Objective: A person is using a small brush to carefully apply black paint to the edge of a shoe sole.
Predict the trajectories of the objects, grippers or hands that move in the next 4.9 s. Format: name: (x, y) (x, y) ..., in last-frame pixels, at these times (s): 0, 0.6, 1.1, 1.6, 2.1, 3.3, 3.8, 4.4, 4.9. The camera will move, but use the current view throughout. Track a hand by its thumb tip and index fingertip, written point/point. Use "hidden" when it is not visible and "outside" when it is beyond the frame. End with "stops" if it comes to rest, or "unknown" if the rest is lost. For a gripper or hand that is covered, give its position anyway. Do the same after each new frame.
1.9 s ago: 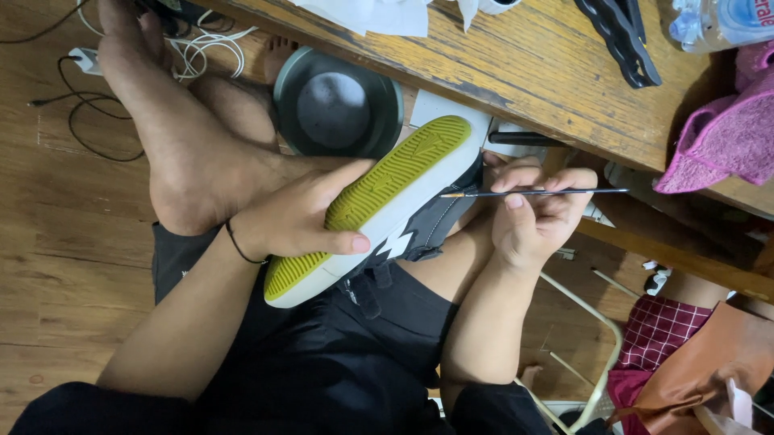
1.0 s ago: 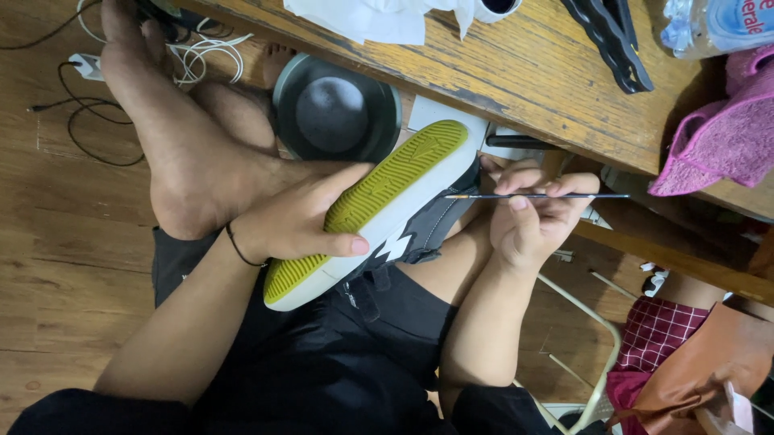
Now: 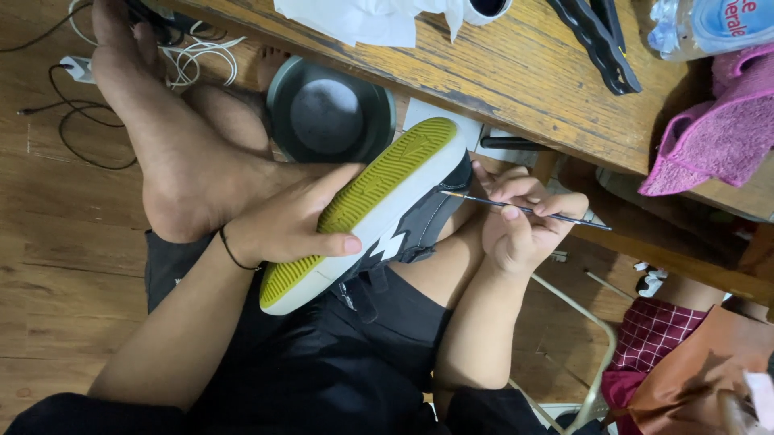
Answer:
black sneaker with white and yellow sole: (373, 215) (373, 218) (374, 219) (374, 219) (372, 219) (375, 212) (374, 209) (376, 215) (388, 212)
thin black paintbrush: (524, 209) (524, 211) (523, 211) (524, 213) (540, 221) (615, 51) (604, 43) (643, 50) (606, 220)
left hand: (357, 249)/(372, 170) (357, 248)/(372, 175) (360, 248)/(373, 173) (360, 248)/(373, 173) (359, 248)/(372, 173) (360, 229)/(380, 170) (358, 225)/(381, 175) (359, 232)/(380, 172) (361, 244)/(383, 166)
right hand: (508, 206)/(547, 213) (508, 208)/(545, 215) (510, 205)/(543, 212) (515, 207)/(546, 213) (539, 214)/(568, 220) (587, 20)/(635, 37) (573, 15)/(621, 30) (637, 21)/(677, 43) (616, 209)/(635, 214)

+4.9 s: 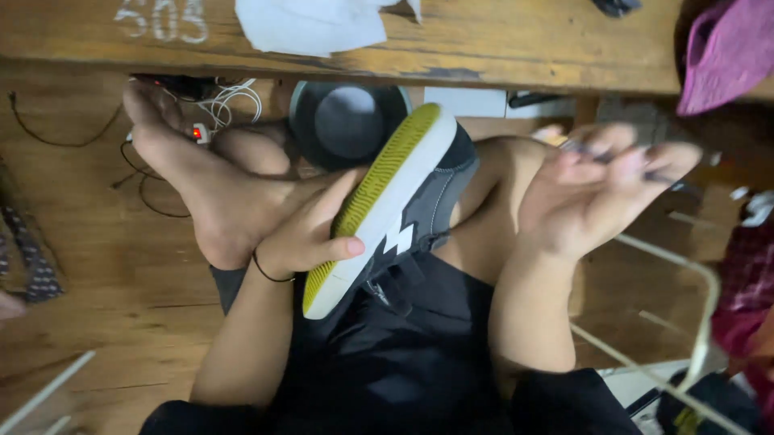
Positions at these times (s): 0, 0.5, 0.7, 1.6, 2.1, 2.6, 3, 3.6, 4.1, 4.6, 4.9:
black sneaker with white and yellow sole: (389, 215) (410, 211) (411, 210) (410, 209) (410, 207) (410, 208) stops
thin black paintbrush: (623, 167) (538, 245) (531, 249) (529, 240) (528, 241) (530, 239) (541, 219) (544, 200) (539, 200) (539, 189) (544, 186)
left hand: (365, 252)/(378, 171) (378, 266)/(375, 163) (381, 266)/(377, 163) (383, 266)/(379, 164) (381, 266)/(377, 164) (379, 266)/(376, 164) (377, 266)/(378, 164) (369, 264)/(376, 164) (368, 263)/(375, 164) (364, 267)/(370, 165) (372, 273)/(378, 166)
right hand: (632, 151)/(656, 150) (548, 238)/(554, 253) (533, 241)/(540, 260) (527, 224)/(532, 251) (525, 226)/(533, 250) (526, 223)/(534, 247) (547, 208)/(560, 222) (536, 192)/(555, 197) (531, 191)/(549, 199) (533, 178)/(548, 184) (541, 173)/(555, 179)

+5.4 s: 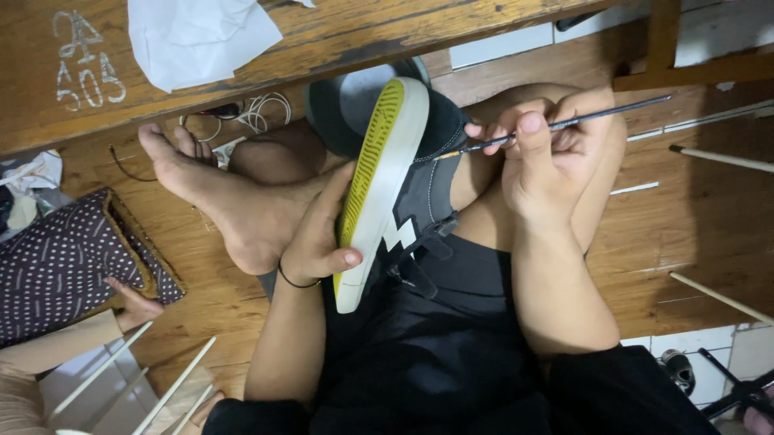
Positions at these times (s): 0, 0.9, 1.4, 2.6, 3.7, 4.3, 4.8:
black sneaker with white and yellow sole: (393, 196) (390, 193) (392, 192) (390, 190) (388, 195) (377, 210) (349, 182)
thin black paintbrush: (544, 128) (526, 136) (534, 143) (524, 163) (542, 157) (605, 61) outside
left hand: (361, 261)/(365, 163) (355, 253)/(364, 159) (357, 249)/(362, 161) (357, 247)/(369, 158) (354, 250)/(369, 153) (331, 237)/(371, 170) (299, 189)/(355, 137)
right hand: (536, 121)/(560, 121) (519, 140)/(543, 129) (522, 142)/(548, 135) (506, 159)/(541, 161) (545, 157)/(567, 150) (560, 28)/(615, 17) outside

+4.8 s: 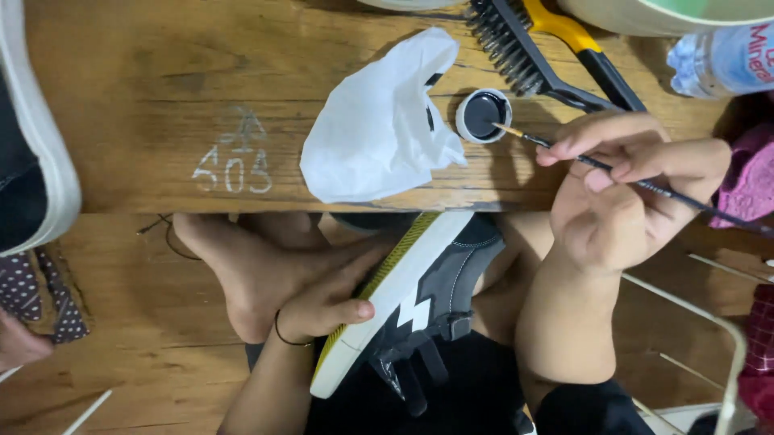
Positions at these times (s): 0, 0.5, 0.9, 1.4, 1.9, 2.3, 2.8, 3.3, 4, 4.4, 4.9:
black sneaker with white and yellow sole: (409, 300) (417, 293) (418, 294) (411, 302) (407, 306) (415, 313) (427, 309) (435, 310) (439, 308) (382, 371) outside
thin black paintbrush: (635, 179) (595, 162) (593, 162) (630, 155) (683, 230) (576, 324) (594, 332) (600, 329) (605, 355) outside outside
left hand: (373, 312)/(407, 244) (380, 309)/(406, 248) (382, 310)/(408, 249) (378, 321)/(409, 248) (361, 337)/(399, 260) (365, 358)/(401, 263) (387, 368)/(404, 261) (392, 372)/(410, 263) (402, 383)/(413, 266) (327, 423)/(355, 287) outside/(222, 415)
right hand: (597, 161)/(643, 164) (569, 149)/(600, 146) (562, 147)/(598, 145) (608, 135)/(654, 135) (691, 237)/(714, 235) (569, 320)/(600, 325) (574, 324)/(604, 329) (579, 321)/(607, 328) (594, 361)/(619, 355) outside outside

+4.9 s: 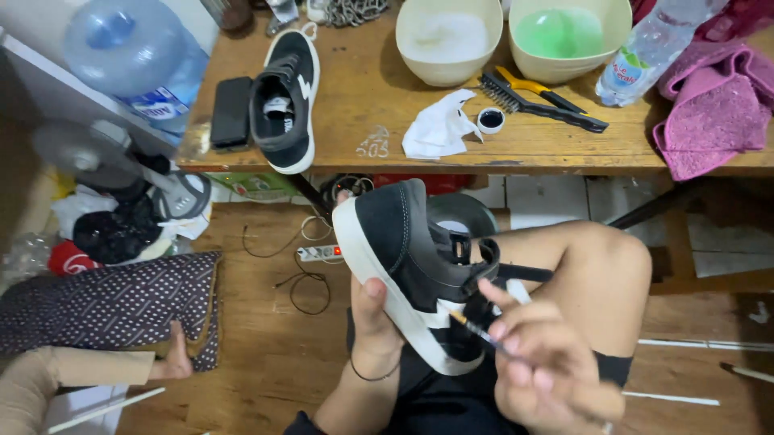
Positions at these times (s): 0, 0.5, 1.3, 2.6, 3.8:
black sneaker with white and yellow sole: (414, 272) (428, 288) (425, 289) (428, 289) (426, 296)
thin black paintbrush: (520, 362) (503, 376) (496, 375) (495, 383) (493, 389)
left hand: (379, 284)/(386, 220) (381, 332)/(395, 248) (383, 340)/(389, 250) (391, 344)/(389, 258) (394, 356)/(383, 258)
right hand: (523, 365)/(538, 360) (484, 368)/(513, 390) (477, 370)/(508, 396) (478, 378)/(512, 398) (491, 390)/(512, 405)

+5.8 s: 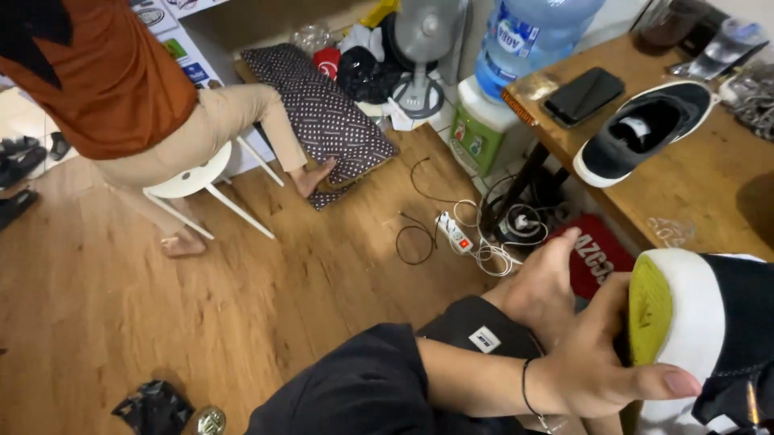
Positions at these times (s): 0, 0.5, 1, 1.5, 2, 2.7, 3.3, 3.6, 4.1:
black sneaker with white and yellow sole: (714, 332) (682, 376) (657, 369) (537, 339) (524, 302) (656, 374) (655, 375) (643, 380) (575, 409)
left hand: (680, 381)/(667, 289) (636, 409)/(641, 326) (613, 394)/(608, 291) (473, 383)/(513, 368) (479, 407)/(522, 391) (634, 398)/(626, 321) (639, 394)/(632, 325) (631, 383)/(631, 320) (622, 367)/(608, 386)

